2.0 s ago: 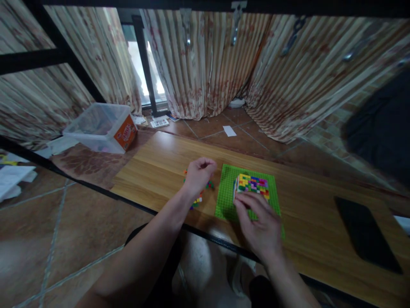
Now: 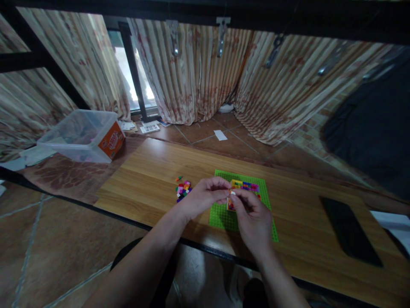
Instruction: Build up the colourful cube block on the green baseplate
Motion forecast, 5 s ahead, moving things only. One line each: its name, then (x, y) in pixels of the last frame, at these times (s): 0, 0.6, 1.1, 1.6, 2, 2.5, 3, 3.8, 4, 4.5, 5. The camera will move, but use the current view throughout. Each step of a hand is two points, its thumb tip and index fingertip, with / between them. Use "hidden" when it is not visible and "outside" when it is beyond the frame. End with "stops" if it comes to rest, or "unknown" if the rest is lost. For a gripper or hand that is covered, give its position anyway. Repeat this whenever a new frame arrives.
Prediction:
small white brick: (233, 193) (233, 194) (245, 191) (240, 197) (238, 196) (238, 196) (240, 195) (245, 194) (245, 194) hidden hidden
left hand: (236, 194)/(233, 192) (238, 195)/(233, 194) (227, 188)/(226, 186) (227, 192)/(229, 194) (229, 195)/(232, 196) (230, 196)/(235, 199) (233, 199)/(237, 198) (237, 197)/(244, 195) (236, 197)/(242, 194) (235, 198)/(240, 191) (229, 200)/(236, 190)
right hand: (233, 197)/(230, 194) (234, 196)/(231, 193) (250, 195)/(244, 193) (244, 199)/(240, 201) (243, 197)/(237, 200) (243, 198)/(238, 199) (244, 198)/(241, 197) (252, 199)/(247, 193) (252, 196)/(247, 192) (244, 192)/(250, 187) (242, 193)/(249, 187)

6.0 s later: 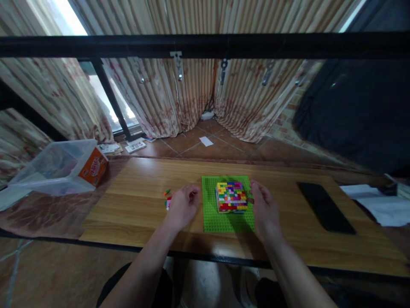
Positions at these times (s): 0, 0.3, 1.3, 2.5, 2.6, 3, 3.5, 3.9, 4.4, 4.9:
small toy brick: hidden hidden hidden hidden hidden hidden (181, 222) (214, 225) (228, 208) (228, 207)
left hand: (198, 195)/(203, 195) (216, 208)/(216, 197) (208, 274)/(213, 246) (162, 281)/(171, 258) (159, 264)/(167, 243) (165, 230)/(168, 217) (171, 235)/(173, 218) (174, 233)/(175, 219) stops
right hand: (255, 185)/(249, 183) (265, 188)/(254, 189) (256, 212)/(253, 208) (198, 279)/(195, 266) (189, 264)/(188, 251) (178, 233)/(179, 224) (183, 228)/(180, 221) (217, 231)/(214, 225) (228, 211)/(228, 209) (230, 206)/(231, 206)

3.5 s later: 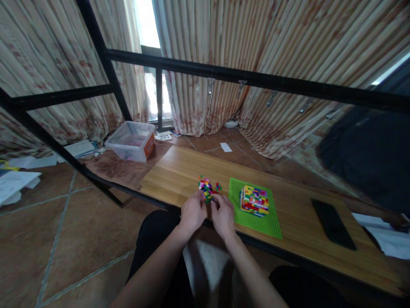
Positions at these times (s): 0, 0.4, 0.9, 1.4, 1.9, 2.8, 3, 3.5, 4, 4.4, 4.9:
small toy brick: (211, 198) (239, 203) (250, 196) (249, 197) (249, 197) hidden hidden hidden hidden hidden hidden
small toy brick: hidden hidden hidden hidden hidden hidden (210, 199) (237, 202) (246, 196) stops
right hand: (213, 201)/(210, 197) (242, 206)/(238, 204) (251, 197)/(249, 198) (252, 195)/(251, 196) (250, 195)/(250, 196) (214, 200)/(213, 198) (212, 198)/(211, 198) (239, 206)/(235, 202) (248, 198)/(243, 198) stops

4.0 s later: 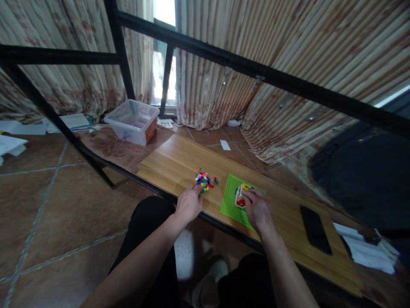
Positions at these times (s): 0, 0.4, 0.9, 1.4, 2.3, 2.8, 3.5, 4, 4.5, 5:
small red brick: hidden hidden hidden hidden (212, 186) (212, 186) (223, 199) (235, 209) (244, 213) (264, 205)
left hand: (200, 197)/(203, 190) (201, 197)/(203, 191) (201, 197)/(203, 191) (201, 197)/(203, 191) (201, 198)/(203, 192) (201, 197)/(204, 192) (219, 201)/(220, 203) (238, 215)/(235, 217) (236, 217)/(238, 220) (232, 214)/(231, 214)
right hand: (245, 196)/(239, 196) (244, 196)/(238, 196) (244, 194)/(241, 195) (250, 188)/(249, 188) (245, 192)/(246, 188) (215, 187)/(210, 185) (224, 202)/(221, 197) (237, 211)/(234, 208) (247, 214)/(243, 213) (264, 205)/(262, 204)

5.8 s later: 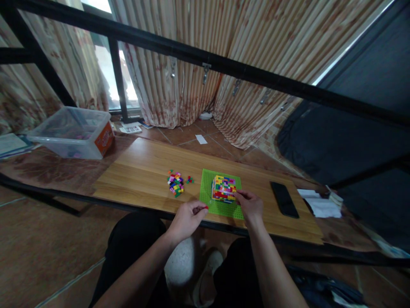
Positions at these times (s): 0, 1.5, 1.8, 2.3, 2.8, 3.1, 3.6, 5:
small red brick: (189, 178) (189, 178) (189, 178) (189, 178) (189, 178) (189, 178) (189, 178) (193, 191)
left hand: (207, 211)/(209, 210) (204, 209)/(206, 206) (202, 209)/(206, 206) (202, 209)/(205, 206) (203, 210)/(205, 207) (201, 209)/(204, 205) (168, 180)/(171, 169) (172, 173)/(176, 166)
right hand: (234, 192)/(235, 192) (236, 194)/(233, 193) (235, 192)/(233, 192) (239, 189)/(238, 188) (234, 189)/(234, 187) (234, 189)/(234, 187) (198, 189)/(191, 179) (195, 193)/(195, 192)

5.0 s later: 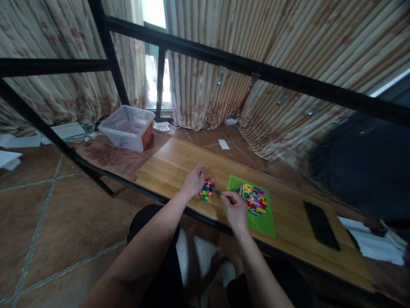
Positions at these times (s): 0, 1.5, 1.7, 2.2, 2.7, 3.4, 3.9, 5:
small red brick: (222, 194) (262, 202) (261, 201) hidden hidden hidden hidden hidden
small green brick: (218, 194) (218, 194) (218, 194) (218, 194) (215, 194) (243, 203) (259, 201) hidden
left hand: (203, 173)/(206, 167) (207, 180)/(211, 178) (208, 179)/(211, 176) (204, 179)/(208, 177) stops
right hand: (223, 196)/(222, 195) (260, 202)/(262, 201) (260, 201)/(262, 201) (236, 202)/(232, 200) (218, 196)/(213, 195) (247, 209)/(242, 205) (260, 203)/(257, 200) (261, 204)/(261, 202)

